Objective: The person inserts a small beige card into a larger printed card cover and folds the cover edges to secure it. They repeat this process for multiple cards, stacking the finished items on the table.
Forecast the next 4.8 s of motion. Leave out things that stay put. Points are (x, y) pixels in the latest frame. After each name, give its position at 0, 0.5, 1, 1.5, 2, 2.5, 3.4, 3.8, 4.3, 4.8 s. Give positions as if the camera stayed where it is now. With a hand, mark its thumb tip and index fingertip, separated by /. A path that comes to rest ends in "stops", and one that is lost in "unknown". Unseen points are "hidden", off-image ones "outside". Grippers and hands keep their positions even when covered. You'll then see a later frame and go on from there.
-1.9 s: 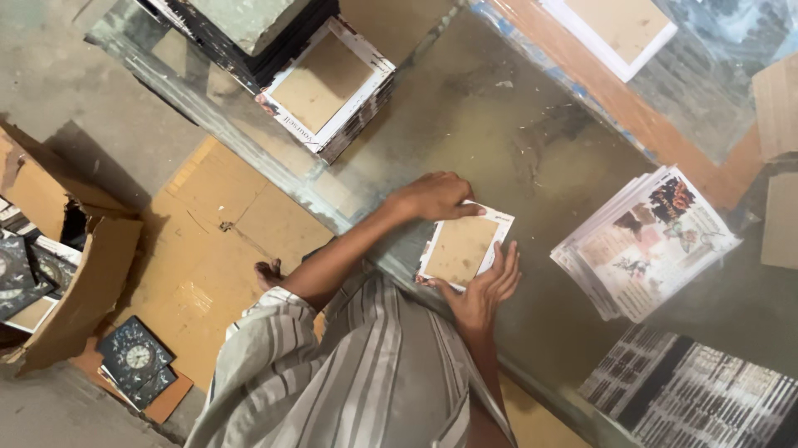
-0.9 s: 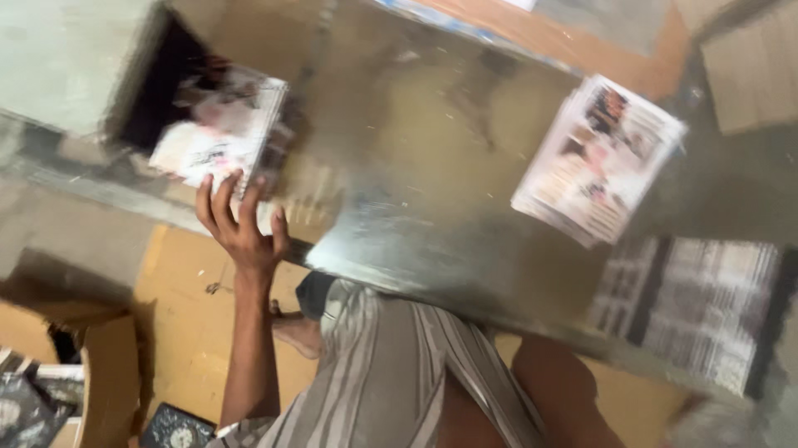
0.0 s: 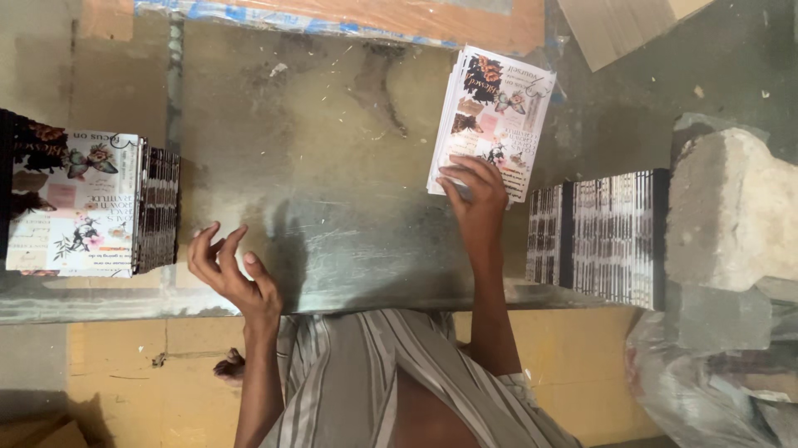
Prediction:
left hand: (247, 252)/(246, 229) (265, 246)/(267, 224) (288, 227)/(294, 208) (436, 171)/(439, 161) (426, 181)/(429, 170) (425, 172)/(428, 163) stops
right hand: (441, 179)/(446, 169) (451, 171)/(453, 165) (455, 168)/(455, 162) (454, 165)/(453, 156) (458, 161)/(457, 153) (446, 178)/(451, 164) (435, 179)/(441, 170) (433, 179)/(440, 174) (440, 175)/(447, 169) (475, 166)/(471, 161)

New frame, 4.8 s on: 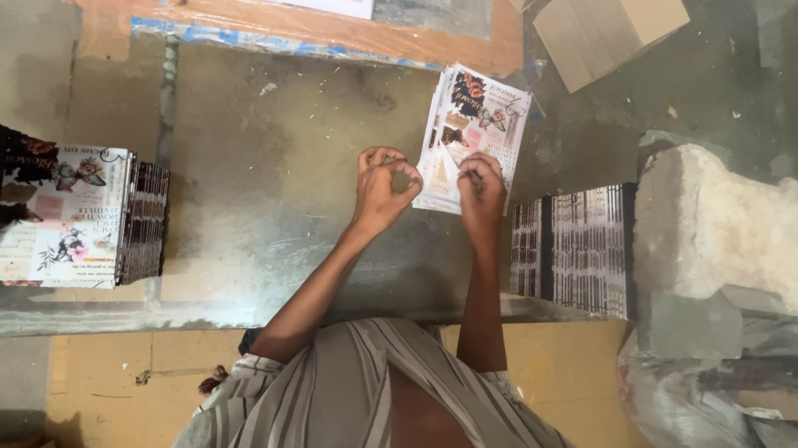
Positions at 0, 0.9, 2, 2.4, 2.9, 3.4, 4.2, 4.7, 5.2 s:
floral printed cover with beige card: (479, 137) (501, 126) (397, 319) (421, 292) (373, 291) (363, 237) (359, 237) (351, 235) (361, 232)
left hand: (413, 182)/(413, 174) (432, 192)/(435, 175) (330, 334)/(363, 289) (371, 313)/(372, 283) (340, 292)/(369, 260) (337, 218)/(348, 203) (323, 222)/(328, 214) (339, 243)/(307, 207) (273, 252)/(253, 214)
right hand: (463, 176)/(459, 170) (495, 171)/(487, 163) (444, 306)/(443, 287) (422, 301)/(432, 284) (382, 287)/(381, 263) (385, 216)/(382, 199) (373, 240)/(408, 202) (385, 253)/(365, 226) (356, 338)/(335, 329)

